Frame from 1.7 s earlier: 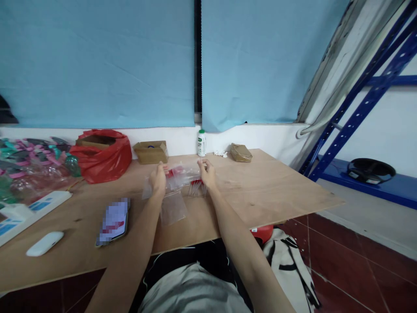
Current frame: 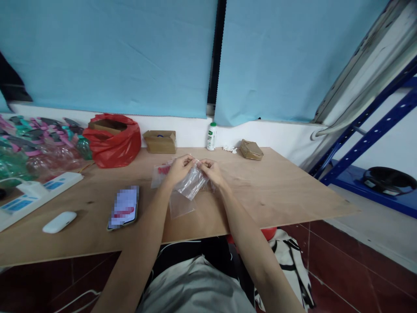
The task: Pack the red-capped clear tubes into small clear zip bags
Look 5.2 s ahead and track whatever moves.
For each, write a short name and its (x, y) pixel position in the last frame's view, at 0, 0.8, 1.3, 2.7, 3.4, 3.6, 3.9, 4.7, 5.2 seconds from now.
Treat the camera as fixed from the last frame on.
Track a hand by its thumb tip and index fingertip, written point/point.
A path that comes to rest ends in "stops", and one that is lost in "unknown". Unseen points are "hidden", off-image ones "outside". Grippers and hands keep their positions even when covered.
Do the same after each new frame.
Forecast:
small clear zip bag: (192, 183) (192, 184) (191, 183) (187, 177) (185, 190) (181, 199) stops
small clear zip bag: hidden hidden hidden hidden (171, 173) (171, 173) (170, 173) (189, 166) (191, 171)
bunch of red-capped clear tubes: hidden hidden hidden hidden (169, 172) (169, 172) (169, 171) (191, 165) (193, 170)
left hand: (198, 161)/(196, 163) (198, 162)/(196, 165) (196, 162)/(195, 164) (186, 159)/(183, 164) (158, 166)/(148, 167) (159, 169)/(152, 171) (161, 164)/(155, 162) (188, 157)/(187, 152) (193, 161)/(193, 166)
right hand: (197, 164)/(198, 168) (196, 163)/(198, 168) (196, 164)/(198, 167) (198, 162)/(199, 167) (186, 174)/(190, 176) (183, 185)/(186, 182) (185, 179)/(188, 176) (198, 162)/(197, 164) (194, 166)/(194, 165)

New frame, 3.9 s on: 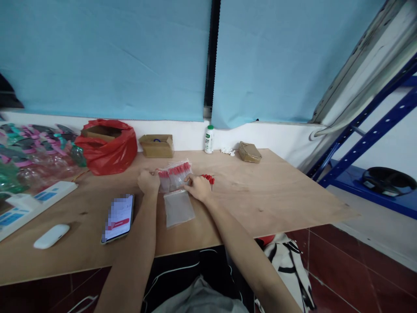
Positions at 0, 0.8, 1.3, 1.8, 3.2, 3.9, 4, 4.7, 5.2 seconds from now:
small clear zip bag: (167, 180) (185, 174) (188, 179) (189, 178) (191, 173) (188, 178) (188, 177) (188, 178) (184, 174)
bunch of red-capped clear tubes: (166, 178) (187, 173) (189, 178) (190, 177) (193, 170) (191, 172) (191, 173) (194, 175) (209, 173)
left hand: (158, 170)/(151, 169) (184, 164)/(183, 159) (190, 168)/(190, 172) (190, 167)/(190, 170) (195, 174)/(189, 158) (190, 170)/(190, 170) (187, 168)/(188, 172) (188, 168)/(189, 171) (175, 164)/(177, 165)
right hand: (181, 186)/(185, 183) (195, 168)/(194, 171) (190, 173)/(191, 172) (189, 173)/(192, 172) (204, 170)/(201, 164) (197, 172)/(195, 164) (197, 173)/(194, 166) (195, 175)/(197, 172) (218, 172)/(218, 167)

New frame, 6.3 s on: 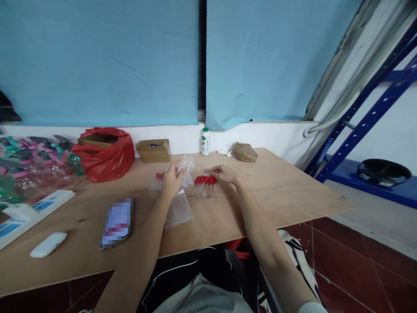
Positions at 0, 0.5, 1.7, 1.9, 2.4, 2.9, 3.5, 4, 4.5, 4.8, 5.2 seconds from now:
small clear zip bag: (184, 173) (192, 172) (194, 176) (194, 176) (190, 186) (185, 184) (183, 185) (183, 185) (184, 186) (186, 188) (190, 192)
left hand: (184, 168)/(180, 160) (194, 174)/(189, 167) (189, 168)/(187, 170) (184, 165)/(185, 168) (193, 169)/(193, 170) (186, 166)/(187, 167) (184, 165)/(183, 171) (185, 167)/(185, 170) (185, 168)/(185, 173) (188, 168)/(186, 174) (194, 171)/(191, 176)
right hand: (213, 176)/(210, 172) (202, 167)/(202, 169) (206, 162)/(207, 165) (206, 161)/(207, 164) (197, 169)/(195, 168) (197, 176)/(194, 174) (199, 184)/(196, 180) (196, 181)/(194, 181) (194, 181)/(196, 174) (196, 181)/(194, 172) (194, 175)/(197, 178)

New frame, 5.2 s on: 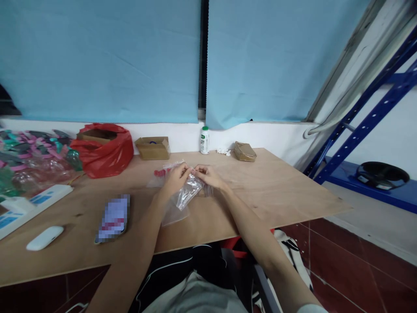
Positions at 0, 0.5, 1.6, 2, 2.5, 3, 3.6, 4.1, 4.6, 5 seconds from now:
small clear zip bag: (188, 190) (187, 188) (187, 190) (186, 191) (184, 189) (181, 187) (177, 199) (169, 209) (164, 207) (164, 203)
small clear zip bag: hidden hidden hidden hidden hidden hidden hidden (165, 167) (171, 166) (178, 167)
bunch of red-capped clear tubes: hidden hidden hidden hidden hidden hidden hidden (166, 166) (171, 164) (178, 166)
left hand: (192, 169)/(189, 174) (188, 167)/(185, 173) (192, 170)/(190, 173) (192, 172)/(190, 173) (189, 169)/(188, 172) (183, 166)/(180, 172) (174, 175)/(167, 175) (164, 161)/(158, 159) (164, 153)/(164, 154) (170, 153)/(171, 153)
right hand: (192, 173)/(194, 176) (190, 172)/(191, 174) (191, 174)/(193, 174) (191, 174)/(193, 176) (190, 172)/(194, 175) (189, 170)/(194, 173) (177, 186)/(179, 179) (169, 222)/(165, 211) (163, 209)/(161, 198) (163, 210)/(163, 196)

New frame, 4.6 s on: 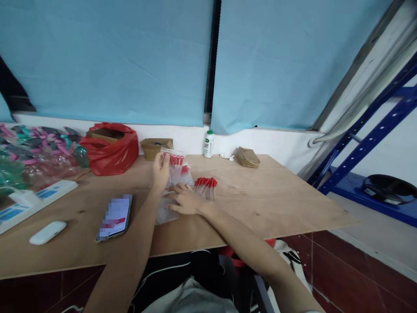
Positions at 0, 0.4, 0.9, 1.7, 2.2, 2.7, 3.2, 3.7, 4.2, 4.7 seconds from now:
small clear zip bag: (175, 168) (182, 169) (184, 176) (188, 182) (188, 183) (189, 183) (189, 178) stops
bunch of red-capped clear tubes: (175, 166) (182, 168) (184, 175) (189, 182) (190, 182) (190, 183) (191, 176) (192, 175) (193, 174) (192, 177)
left hand: (169, 154)/(169, 156) (175, 155)/(175, 155) (181, 166)/(182, 163) (190, 171)/(188, 177) (189, 170)/(187, 176) (190, 173)/(190, 176) (189, 172)/(188, 176) (191, 169)/(188, 163) (193, 174)/(191, 172) (188, 172)/(188, 172)
right hand: (164, 210)/(163, 199) (165, 211)/(165, 197) (193, 172)/(192, 172) (190, 178)/(192, 178) (191, 177)/(192, 178) (191, 177)/(195, 179) (195, 174)/(200, 172) (201, 174)/(196, 168) (201, 171)/(198, 164) (201, 176)/(200, 175)

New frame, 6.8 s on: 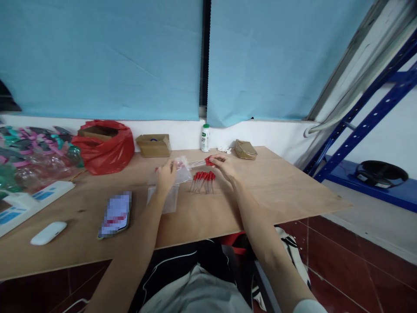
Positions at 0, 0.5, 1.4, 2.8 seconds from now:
bunch of red-capped clear tubes: (201, 163) (206, 185) (203, 180) (206, 179)
right hand: (210, 159)/(210, 158) (208, 175)/(209, 173) (206, 172)/(201, 172) (219, 187)/(222, 187)

